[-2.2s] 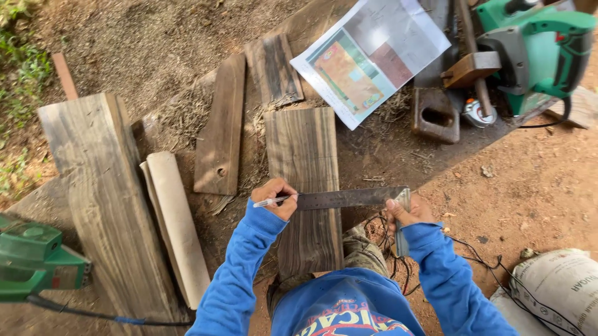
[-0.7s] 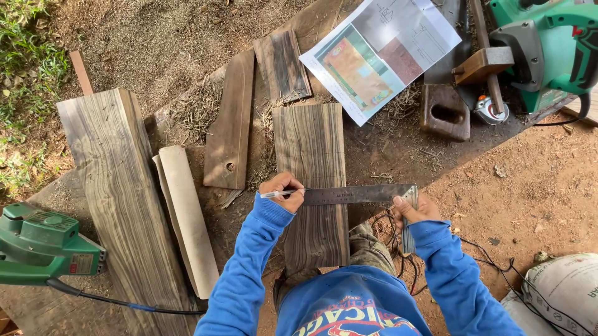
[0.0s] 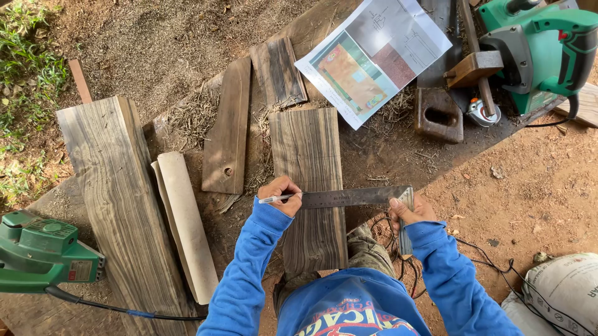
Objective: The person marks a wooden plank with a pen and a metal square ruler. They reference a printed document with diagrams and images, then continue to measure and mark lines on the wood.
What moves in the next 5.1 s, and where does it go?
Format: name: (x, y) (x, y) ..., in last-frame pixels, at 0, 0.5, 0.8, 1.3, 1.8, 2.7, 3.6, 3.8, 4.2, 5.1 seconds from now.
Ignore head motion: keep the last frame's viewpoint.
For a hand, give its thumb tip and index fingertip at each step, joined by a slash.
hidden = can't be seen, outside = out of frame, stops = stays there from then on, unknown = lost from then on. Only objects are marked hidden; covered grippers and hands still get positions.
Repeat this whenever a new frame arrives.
metal try square ruler: (361, 196) (357, 196) (357, 196) (357, 180) (354, 168) (352, 164) stops
clear white ballpoint pen: (277, 198) (252, 216) (272, 242) (270, 215) (266, 206) stops
left hand: (298, 194)/(294, 194) (273, 192)/(275, 185) (274, 218)/(271, 205) (273, 190)/(269, 181) (267, 182)/(268, 175) stops
right hand: (393, 201)/(397, 205) (393, 200)/(397, 205) (395, 201)/(396, 203) (394, 184)/(397, 191) (390, 172)/(394, 178) (390, 168)/(394, 174) stops

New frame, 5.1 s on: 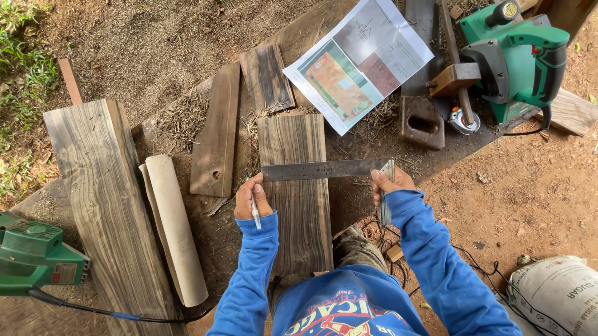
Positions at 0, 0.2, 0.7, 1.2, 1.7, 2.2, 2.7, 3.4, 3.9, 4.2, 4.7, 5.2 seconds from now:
metal try square ruler: (336, 169) (337, 168) (337, 168) (353, 182) (371, 195) (371, 195) (369, 196) (368, 195) (369, 177) (368, 170) stops
clear white ballpoint pen: (254, 208) (255, 208) (255, 208) (288, 219) (298, 237) (298, 238) (297, 239) (298, 238) (298, 215) (298, 208) (297, 206) (284, 198)
left hand: (255, 184)/(257, 178) (256, 184)/(257, 178) (257, 183)/(258, 177) (293, 202)/(291, 191) (306, 222)/(304, 211) (305, 223)/(304, 213) (301, 222)/(301, 213) (301, 221)/(302, 212) (303, 202)/(302, 189) (302, 194)/(302, 182) (301, 192)/(301, 180) (291, 175)/(288, 170)
right hand: (374, 172)/(377, 178) (374, 172)/(378, 178) (375, 171)/(379, 178) (394, 183)/(394, 187) (406, 201)/(410, 203) (405, 200)/(411, 205) (403, 201)/(409, 206) (403, 199)/(408, 201) (403, 182)/(410, 186) (403, 174)/(410, 179) stops

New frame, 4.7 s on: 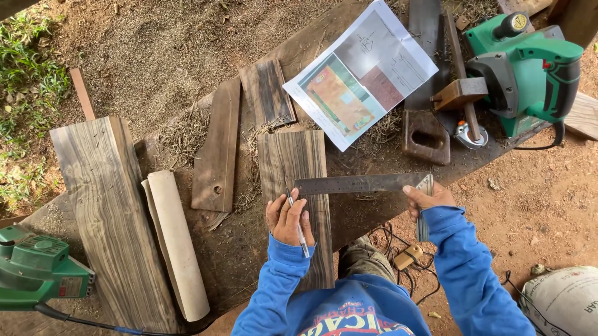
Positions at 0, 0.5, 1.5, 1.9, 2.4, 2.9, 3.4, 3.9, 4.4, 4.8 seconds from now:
metal try square ruler: (372, 183) (375, 183) (390, 185) (294, 215) (288, 215) stops
clear white ballpoint pen: (299, 227) (285, 219) (268, 241) (298, 301) (302, 291) stops
left hand: (303, 212)/(302, 200) (293, 195)/(289, 190) (269, 207)/(268, 198) (313, 285)/(303, 272) (308, 281)/(309, 269) (304, 284)/(305, 274) stops
right hand: (407, 188)/(415, 194) (409, 189)/(418, 194) (427, 213)/(428, 202) (322, 273)/(307, 252) (296, 230)/(293, 182) stops

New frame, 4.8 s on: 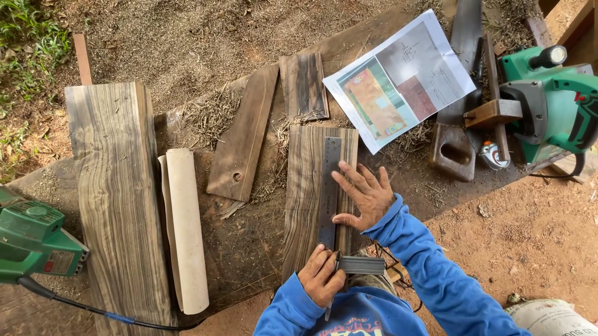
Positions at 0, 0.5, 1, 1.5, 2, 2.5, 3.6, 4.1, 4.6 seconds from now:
metal try square ruler: (328, 207) (332, 208) (400, 239) (384, 225) stops
clear white ballpoint pen: (332, 287) (336, 285) (322, 274) (313, 257) (313, 260) (314, 261) (302, 259) (306, 260) (307, 262)
left hand: (339, 278)/(340, 270) (342, 280)/(344, 271) (343, 260)/(331, 253) (320, 243)/(316, 237) (319, 243)/(319, 239) (318, 243)/(318, 241) (312, 232)/(312, 227) stops
right hand: (333, 223)/(335, 175) (349, 229)/(354, 207) (424, 293)/(417, 274) (432, 248)/(424, 246) (431, 245)/(424, 245) (431, 244)/(424, 245) stops

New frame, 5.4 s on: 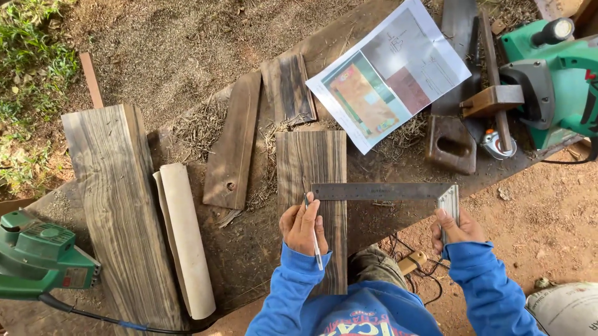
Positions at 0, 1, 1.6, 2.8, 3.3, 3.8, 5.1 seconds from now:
metal try square ruler: (391, 191) (392, 188) (344, 207) (317, 210) (317, 209) (318, 208) (317, 203)
clear white ballpoint pen: (314, 237) (314, 235) (291, 281) (330, 292) (330, 293) (329, 294) (295, 264)
left hand: (316, 217)/(314, 200) (318, 214)/(317, 200) (309, 263)/(295, 250) (337, 279)/(337, 269) (339, 282)/(337, 272) (338, 280)/(335, 272) (309, 247)/(300, 233)
right hand: (440, 212)/(439, 217) (442, 206)/(440, 212) (387, 269)/(367, 243) (316, 226)/(313, 178) (318, 226)/(316, 179) (317, 226)/(315, 179) (319, 220)/(316, 171)

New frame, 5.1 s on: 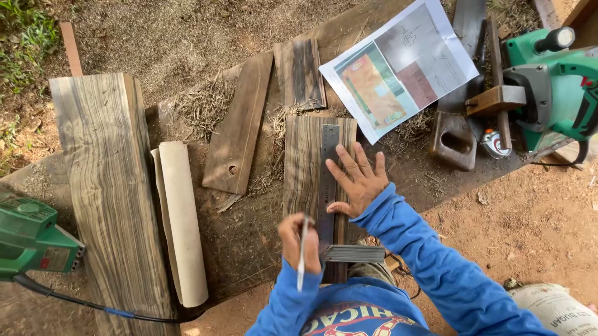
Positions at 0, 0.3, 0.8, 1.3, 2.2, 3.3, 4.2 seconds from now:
metal try square ruler: (327, 194) (329, 199) (329, 197) (328, 198) (326, 200) (325, 205) (327, 211)
clear white ballpoint pen: (303, 254) (302, 214) (304, 206) (306, 201) (307, 247) (311, 214) (300, 245)
left hand: (318, 237)/(310, 223) (315, 189)/(311, 184) (319, 183)/(314, 179) (319, 185)/(316, 180) (318, 223)/(317, 218) (321, 192)/(319, 185) (315, 216)/(314, 212)

